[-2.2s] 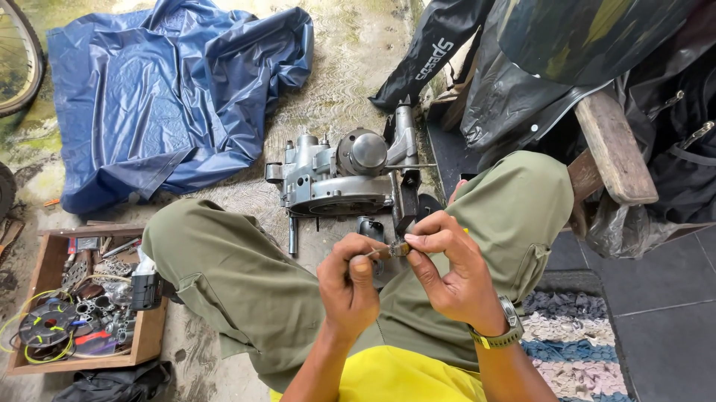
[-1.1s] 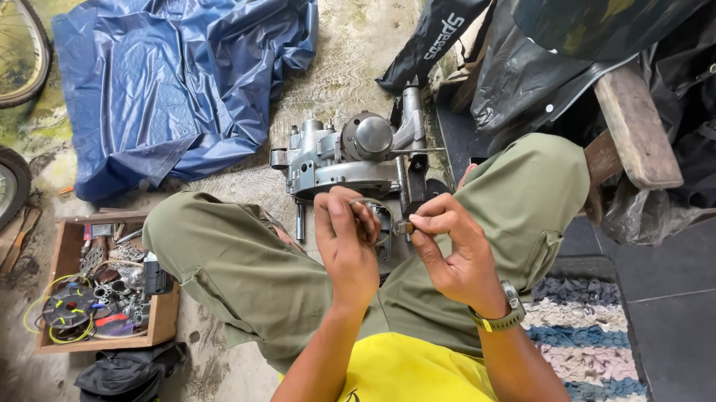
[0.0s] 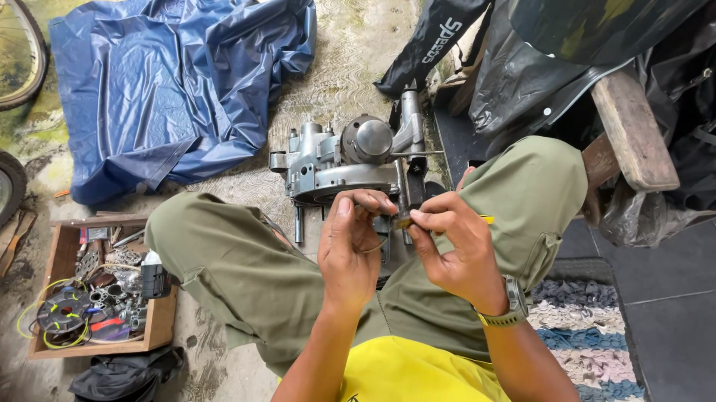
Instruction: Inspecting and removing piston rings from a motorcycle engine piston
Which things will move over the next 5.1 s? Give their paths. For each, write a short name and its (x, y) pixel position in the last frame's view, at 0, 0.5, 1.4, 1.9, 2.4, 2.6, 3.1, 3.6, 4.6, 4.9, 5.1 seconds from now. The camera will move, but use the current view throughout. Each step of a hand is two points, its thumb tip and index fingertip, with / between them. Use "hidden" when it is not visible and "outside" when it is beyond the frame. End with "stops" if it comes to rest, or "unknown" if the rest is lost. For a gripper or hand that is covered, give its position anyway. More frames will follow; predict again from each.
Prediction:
thin metal piston ring: (373, 229) (355, 231) (358, 236) (360, 240) (352, 241) (357, 240) (352, 244) (352, 230) (368, 237) (383, 241) (409, 256)
yellow-handled wire brush: (436, 221) (434, 220) (422, 227) (435, 217) (432, 212) (418, 225) (433, 213) (436, 217) (438, 225) (443, 229) (446, 225)
left hand: (342, 204)/(372, 205) (320, 211)/(351, 213) (322, 213)/(353, 218) (324, 219)/(356, 223) (316, 221)/(346, 226) (322, 220)/(356, 224) (322, 230)/(357, 227) (358, 244)/(357, 191) (392, 265)/(344, 231) (401, 265)/(356, 224) (419, 305)/(372, 211)
right hand: (410, 224)/(409, 217) (407, 220)/(408, 221) (389, 232)/(391, 238) (404, 222)/(408, 227) (395, 215)/(400, 221) (382, 231)/(384, 237) (406, 214)/(407, 218) (415, 218)/(413, 215) (397, 235)/(402, 226) (390, 224)/(401, 219) (391, 229)/(404, 225)

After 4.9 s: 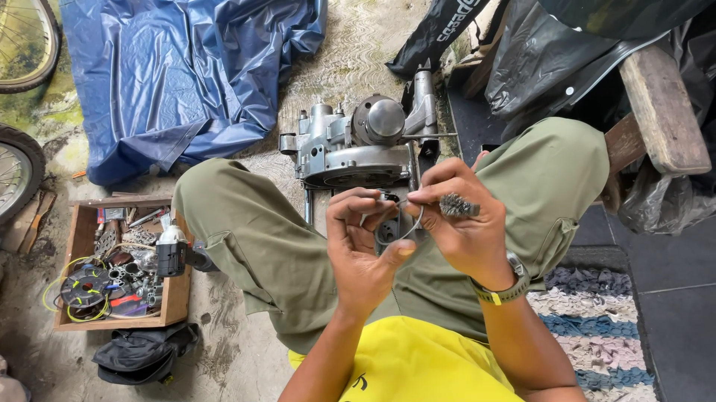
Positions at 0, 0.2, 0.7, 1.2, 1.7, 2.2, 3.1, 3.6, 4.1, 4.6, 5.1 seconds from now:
thin metal piston ring: (395, 220) (421, 235) (408, 229) (403, 220) (406, 225) (405, 226) (403, 230) (401, 227) (399, 223) (398, 227) (391, 224)
yellow-handled wire brush: (456, 208) (460, 204) (458, 193) (445, 215) (457, 202) (447, 215) (465, 195) (449, 201) (435, 209) stops
left hand: (413, 245)/(367, 203) (430, 284)/(384, 189) (428, 258)/(411, 188) (419, 249)/(403, 186) (416, 250)/(407, 190) (415, 253)/(407, 190) (413, 254)/(403, 194) (411, 254)/(400, 191) (412, 253)/(399, 184) (409, 257)/(395, 191) (407, 256)/(395, 185)
right hand: (402, 203)/(413, 197) (403, 208)/(416, 204) (432, 203)/(430, 163) (422, 227)/(425, 219) (428, 208)/(427, 208) (416, 220)/(418, 230) (429, 204)/(432, 208) (417, 212)/(420, 214) (409, 218)/(416, 224) (402, 227)/(409, 233) (409, 223)/(412, 225)

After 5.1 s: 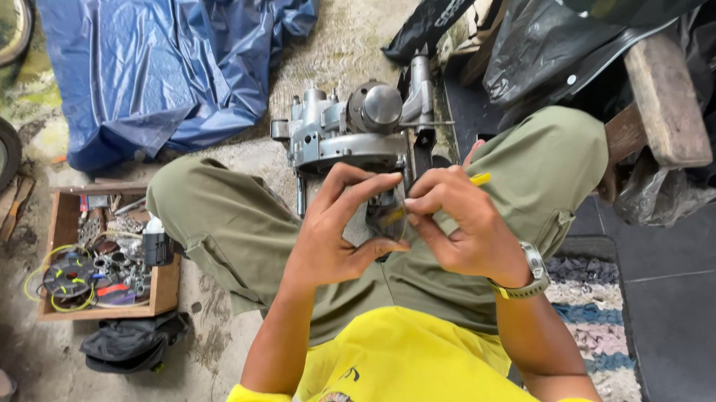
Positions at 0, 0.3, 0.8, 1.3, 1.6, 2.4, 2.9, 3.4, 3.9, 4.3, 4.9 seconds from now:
thin metal piston ring: (390, 212) (390, 213) (378, 212) (390, 211) (375, 209) (375, 213) (371, 216) (361, 224) (358, 224) stops
yellow-handled wire brush: (434, 200) (426, 200) (445, 188) (444, 189) (434, 186) (410, 214) (383, 216) (374, 233) (370, 221) (368, 229) (365, 238)
left hand: (406, 245)/(395, 171) (404, 244)/(391, 172) (393, 248)/(376, 170) (404, 252)/(391, 168) (402, 246)/(362, 168) (390, 261)/(368, 170) (380, 261)/(338, 168) (362, 271)/(330, 176) (358, 268)/(326, 175) stops
right hand: (407, 211)/(411, 214) (397, 214)/(401, 220) (418, 194)/(423, 199) (412, 195)/(415, 197) (431, 189)/(432, 181) (410, 217)/(408, 208) (388, 222)/(389, 215) (376, 239)/(379, 233) (375, 223)/(377, 223) (370, 231)/(373, 233) (364, 236)/(369, 238)

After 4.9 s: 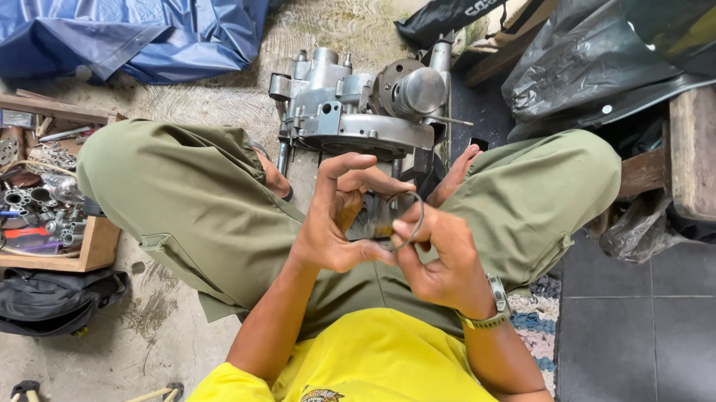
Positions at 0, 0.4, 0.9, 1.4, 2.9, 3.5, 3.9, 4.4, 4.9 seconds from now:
yellow-handled wire brush: (392, 233) (395, 220) (391, 229) (395, 221) (390, 234) (391, 231) (393, 222) (391, 231) (396, 217)
right hand: (391, 231)/(397, 234) (397, 221)/(400, 221) (390, 232)/(399, 234) (398, 221)/(404, 230) (393, 236)/(402, 244) (393, 232)/(403, 237) (399, 221)/(405, 227) (394, 238)/(401, 235) (403, 218)/(404, 226)

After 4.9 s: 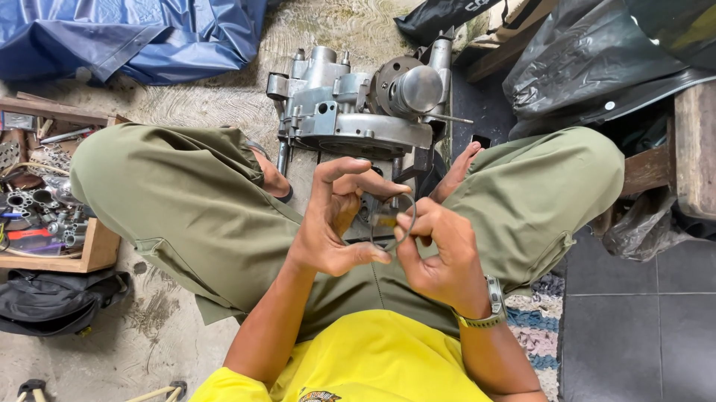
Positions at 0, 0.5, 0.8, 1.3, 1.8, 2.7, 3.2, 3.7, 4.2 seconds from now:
thin metal piston ring: (392, 222) (387, 220) (368, 210) (383, 214) (393, 214) (397, 210) (393, 216) (381, 192) (385, 203)
yellow-handled wire brush: (392, 221) (392, 221) (421, 211) (412, 219) (407, 204) (392, 213) (427, 210) (429, 203) (434, 197)
left hand: (390, 272)/(365, 163) (383, 268)/(356, 159) (352, 254)/(340, 146) (371, 267)/(351, 148) (400, 263)/(361, 154) (408, 237)/(358, 149) (394, 267)/(361, 148) (348, 205)/(380, 143) (393, 244)/(383, 162)
right hand: (399, 222)/(400, 230) (397, 225)/(401, 231) (425, 217)/(426, 217) (414, 220)/(413, 217) (410, 209)/(415, 207) (395, 217)/(397, 217) (404, 211)/(422, 184) (402, 208)/(414, 174) (414, 209)/(419, 166)

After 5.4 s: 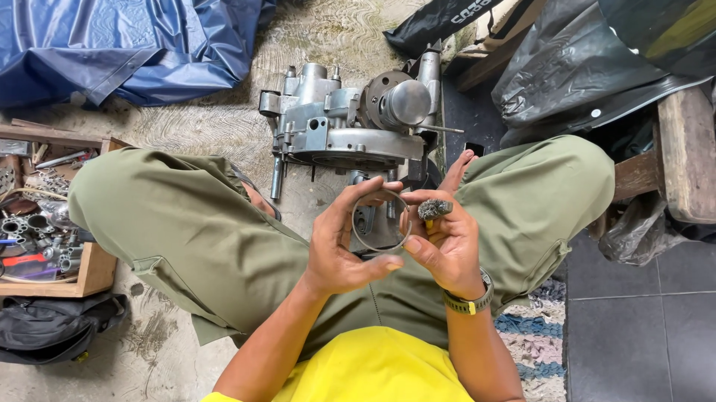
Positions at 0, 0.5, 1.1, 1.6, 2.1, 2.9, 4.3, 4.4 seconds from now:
yellow-handled wire brush: (433, 214) (434, 220) (433, 223) (434, 218) (425, 210) (418, 203) (437, 207) (435, 210)
left hand: (410, 267)/(380, 176) (407, 257)/(386, 183) (405, 255)/(386, 188) (403, 247)/(382, 184) (398, 241)/(366, 177) (335, 193)/(399, 192) (369, 233)/(401, 190) (369, 234)/(397, 189)
right hand: (406, 239)/(407, 197) (401, 238)/(407, 201) (402, 237)/(406, 203) (406, 235)/(409, 201) (405, 225)/(402, 196) (400, 208)/(396, 204) (429, 203)/(429, 193) (424, 205)/(422, 194)

